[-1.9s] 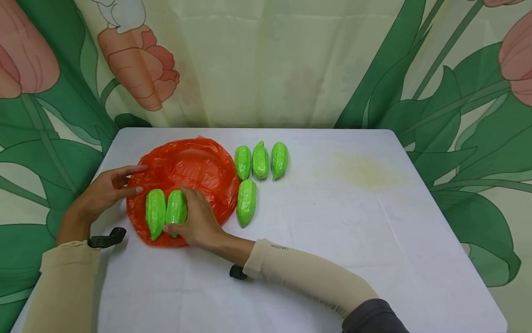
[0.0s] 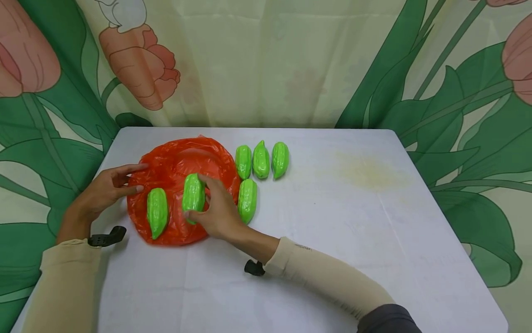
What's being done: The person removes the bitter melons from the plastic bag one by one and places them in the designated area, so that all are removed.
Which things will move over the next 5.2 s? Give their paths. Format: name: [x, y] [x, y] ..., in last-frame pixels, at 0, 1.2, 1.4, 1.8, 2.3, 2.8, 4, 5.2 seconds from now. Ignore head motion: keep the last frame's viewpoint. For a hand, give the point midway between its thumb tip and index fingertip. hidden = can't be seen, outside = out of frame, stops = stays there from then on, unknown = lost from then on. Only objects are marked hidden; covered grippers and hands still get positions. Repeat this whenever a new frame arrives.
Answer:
green bitter melon: [194, 197] [253, 190] [260, 192] [266, 195] stops
right hand: [193, 193] [255, 186] [262, 186] [269, 191] [267, 196] [267, 195] [225, 183] [158, 198]

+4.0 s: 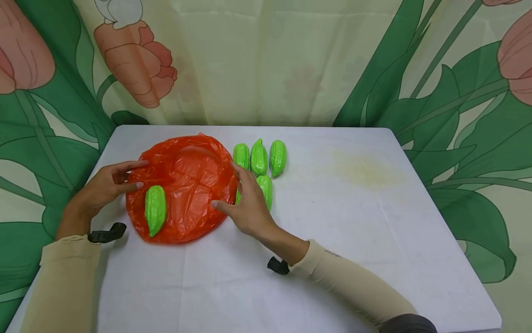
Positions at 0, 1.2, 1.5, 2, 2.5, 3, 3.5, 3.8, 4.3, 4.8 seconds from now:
green bitter melon: [155, 209] [155, 209] [155, 208] [156, 208] [155, 208] [155, 208] [162, 205] [168, 203] [192, 189] [226, 174]
right hand: [224, 181] [156, 197] [151, 201] [152, 204] [154, 206] [155, 206] [161, 203] [167, 201] [194, 187] [229, 173]

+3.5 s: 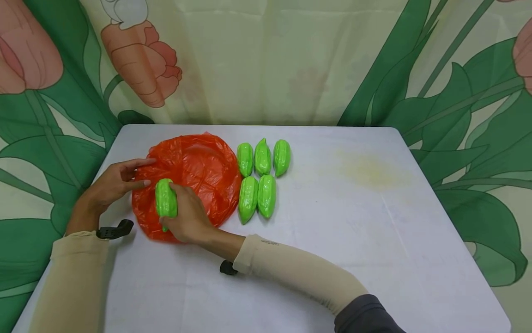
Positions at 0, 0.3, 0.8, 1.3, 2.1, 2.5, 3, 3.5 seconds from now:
green bitter melon: [166, 203] [172, 202] [196, 188] [229, 174] [277, 172] [280, 185] [285, 193] [285, 195]
right hand: [165, 201] [171, 199] [198, 186] [232, 172] [279, 170] [285, 181] [289, 191] [289, 192]

